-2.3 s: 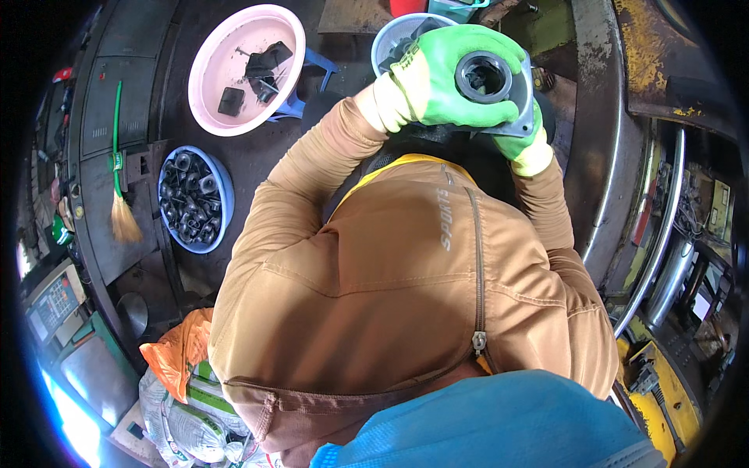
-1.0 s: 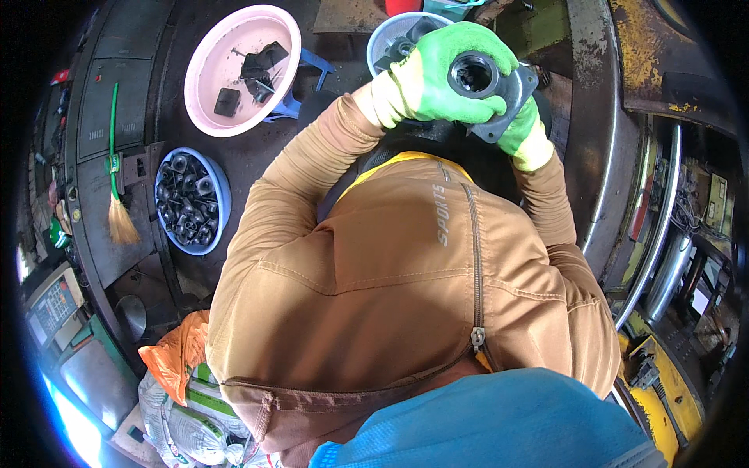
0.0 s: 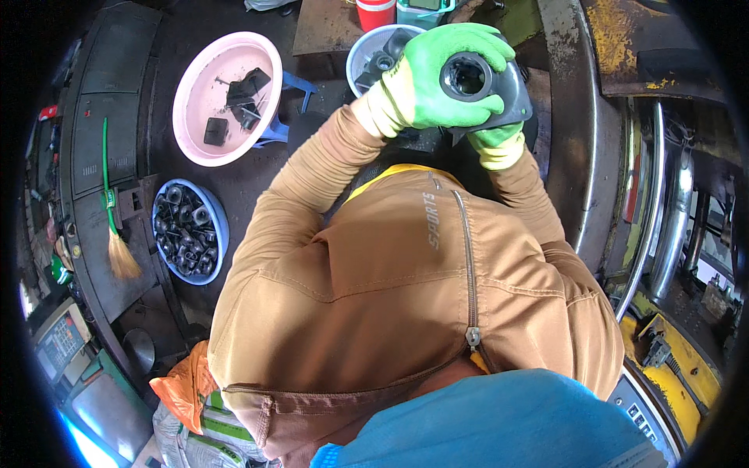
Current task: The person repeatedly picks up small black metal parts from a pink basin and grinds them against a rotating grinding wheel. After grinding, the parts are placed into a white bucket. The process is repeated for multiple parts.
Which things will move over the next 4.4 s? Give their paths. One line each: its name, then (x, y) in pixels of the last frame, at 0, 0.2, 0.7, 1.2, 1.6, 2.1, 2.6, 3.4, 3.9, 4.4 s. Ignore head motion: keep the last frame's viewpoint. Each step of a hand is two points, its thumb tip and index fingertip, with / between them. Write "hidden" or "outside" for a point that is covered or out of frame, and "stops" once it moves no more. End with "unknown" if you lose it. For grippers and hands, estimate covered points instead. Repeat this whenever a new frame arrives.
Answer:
black plastic horn part with square flange: (482, 85) (473, 91) (456, 128) (359, 28) (342, 75) (391, 91) (426, 89) (338, 76) (250, 119) (371, 124)
black plastic horn part with square flange: hidden hidden hidden hidden hidden hidden hidden (341, 14) (261, 86) (228, 130)
left hand: (490, 108)/(498, 69) (479, 117)/(497, 78) (452, 145)/(494, 126) (322, 16)/(361, 8) (366, 75)/(356, 57) (388, 71)/(390, 67) (434, 79)/(438, 72) (327, 77)/(333, 52) (236, 119)/(236, 110) (362, 103)/(378, 104)
right hand: (447, 94)/(464, 51) (443, 129)/(454, 77) (445, 144)/(432, 121) unknown

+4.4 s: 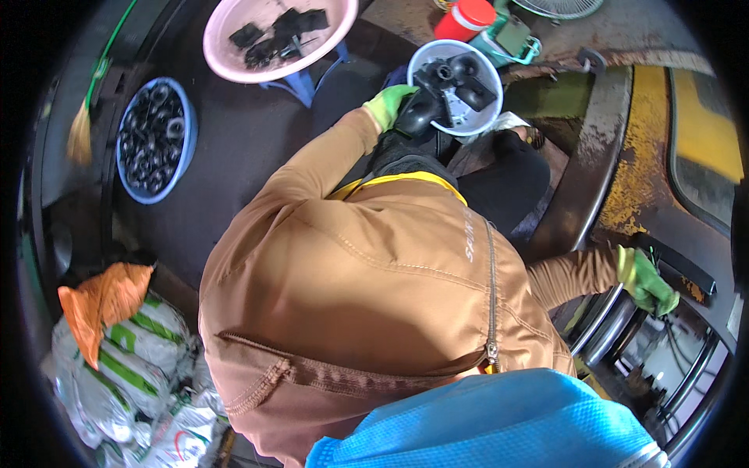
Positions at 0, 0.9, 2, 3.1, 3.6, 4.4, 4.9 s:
black plastic horn part with square flange: (418, 112) (409, 113) (396, 116) (399, 118) (397, 113) (545, 114) (518, 111)
yellow sliding machine door with window: (691, 175) (677, 229) (647, 217) stops
left hand: (422, 92)/(433, 100) (411, 117)/(417, 111) (393, 97)/(400, 103) (399, 103)/(404, 104) (398, 97)/(404, 100) (546, 137)/(569, 89) (532, 126)/(534, 99)
right hand: (682, 266)/(683, 252) (654, 299)/(657, 278) (646, 322)/(653, 303) (646, 320)/(653, 303) (644, 319)/(651, 301) (555, 134)/(545, 122) (503, 132)/(514, 116)

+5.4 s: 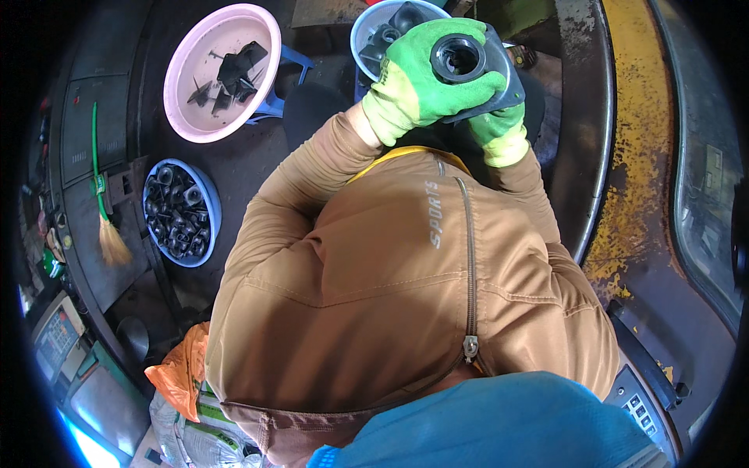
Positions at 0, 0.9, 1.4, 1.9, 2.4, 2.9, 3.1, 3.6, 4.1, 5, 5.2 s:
black plastic horn part with square flange: (470, 70) (487, 75) (479, 106) (432, 59) (452, 63) (457, 56) (440, 44) (336, 26) (200, 104) (158, 235) (155, 236)
small trimming knife with green and black handle: hidden hidden hidden (462, 108) (467, 114) (472, 111) (487, 58) (507, 87) (490, 63) (508, 62) (494, 66)
left hand: (496, 93)/(480, 43) (504, 94)/(492, 32) (482, 133)/(504, 95) (448, 80)/(456, 41) (459, 77)/(464, 38) (440, 50)/(439, 12) (446, 62)/(430, 16) (373, 31)/outside (230, 94)/(209, 84) (180, 221)/(172, 221) (221, 199)/(218, 198)
right hand: (455, 86)/(468, 52) (462, 83)/(475, 44) (458, 128)/(450, 78) (481, 74)/(461, 71) (475, 55)/(458, 46) (482, 51)/(467, 44) (469, 58)/(453, 43) (539, 43)/(507, 38) (506, 24)/(480, 27) (511, 25)/(490, 32) (495, 25)/(476, 32)

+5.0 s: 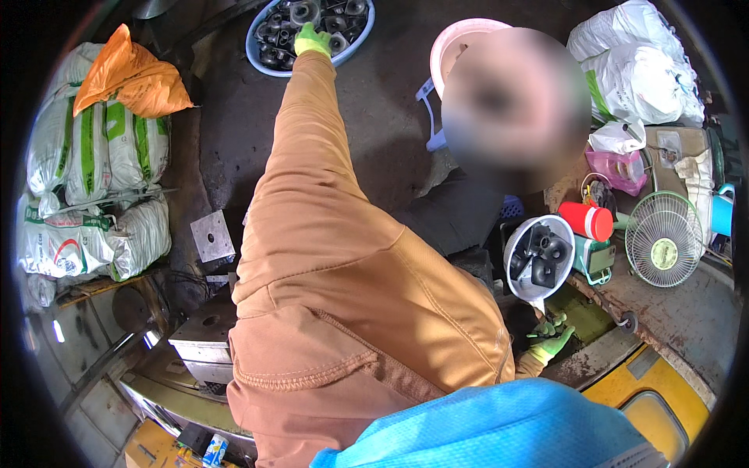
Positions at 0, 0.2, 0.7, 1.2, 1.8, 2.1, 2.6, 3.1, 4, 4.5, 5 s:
black plastic horn part with square flange: (542, 242) (542, 242) (543, 243) (543, 244) (575, 289) (580, 318) (563, 340) (536, 337) (561, 342) (557, 336) (565, 331)
small trimming knife with green and black handle: (547, 332) (542, 326) (551, 326) (561, 327) (542, 311) (533, 321) hidden hidden hidden hidden hidden
left hand: (326, 41)/(325, 31) (353, 88)/(353, 84) (428, 156)/(428, 155) (537, 249)/(545, 234) (566, 292)/(589, 277) (569, 324)/(594, 316) (553, 350)/(581, 345) (523, 347)/(542, 352) (548, 351)/(575, 339) (546, 349)/(570, 342) (555, 345)/(576, 332)
right hand: (574, 327)/(565, 315) (572, 318)/(563, 307) (586, 325)/(583, 306) (577, 330)/(576, 318) (570, 297)/(568, 285) (566, 316)/(558, 296) (552, 320)/(572, 315) (513, 321)/(533, 307) (552, 324)/(571, 317) (537, 320)/(560, 312) (549, 315)/(567, 313)

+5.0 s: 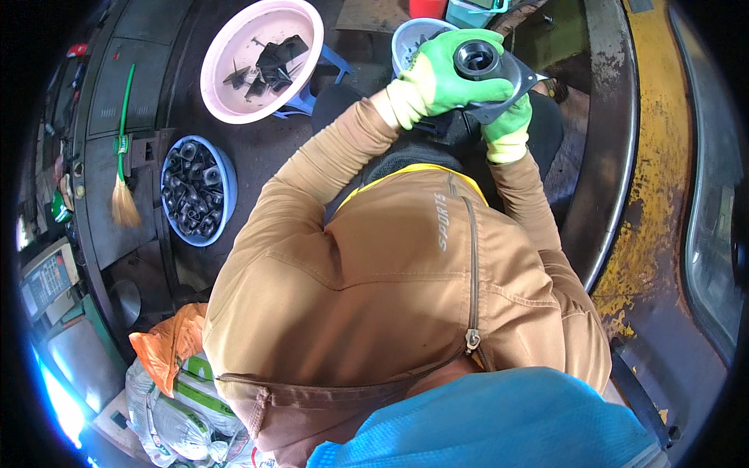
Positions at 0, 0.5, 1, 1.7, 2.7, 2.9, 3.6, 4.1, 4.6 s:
black plastic horn part with square flange: (489, 73) (497, 83) (503, 79) (471, 121) (494, 103) (490, 112) (504, 84) (496, 109) (456, 62)
left hand: (503, 95)/(502, 56) (513, 111)/(512, 61) (517, 106)/(513, 56) (458, 156)/(511, 125) (502, 126)/(518, 87) (492, 137)/(513, 105) (520, 104)/(513, 60) (503, 132)/(517, 97) (484, 97)/(494, 70)
right hand: (471, 85)/(483, 59) (463, 107)/(468, 64) (478, 90)/(489, 56) (452, 130)/(451, 91) (472, 122)/(473, 78) (474, 130)/(469, 91) (509, 83)/(501, 63) (473, 137)/(473, 86) (492, 89)/(464, 113)

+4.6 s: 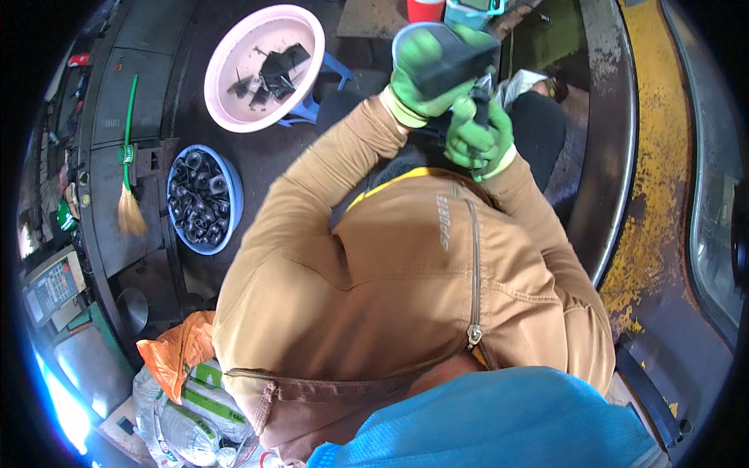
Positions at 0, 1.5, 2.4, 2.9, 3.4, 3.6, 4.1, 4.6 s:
black plastic horn part with square flange: (454, 64) (453, 91) (451, 107) (457, 82) (459, 63) (459, 55) (450, 44) (406, 32)
small trimming knife with green and black handle: (481, 117) (470, 82) (469, 97) (472, 81) (473, 72) (467, 73) (485, 121) (502, 86)
left hand: (483, 97)/(492, 71) (449, 120)/(454, 81) (436, 129)/(450, 94) (452, 96)/(460, 65) (464, 63)/(469, 44) (454, 56)/(464, 31) (460, 63)/(455, 30) (428, 50)/(408, 15)
right hand: (491, 90)/(464, 115) (487, 89)/(473, 71) (482, 104)/(469, 84) (481, 95)/(475, 74) (470, 87)/(471, 72) (464, 82)/(462, 72) (503, 73)/(482, 87) (509, 58)/(495, 58)

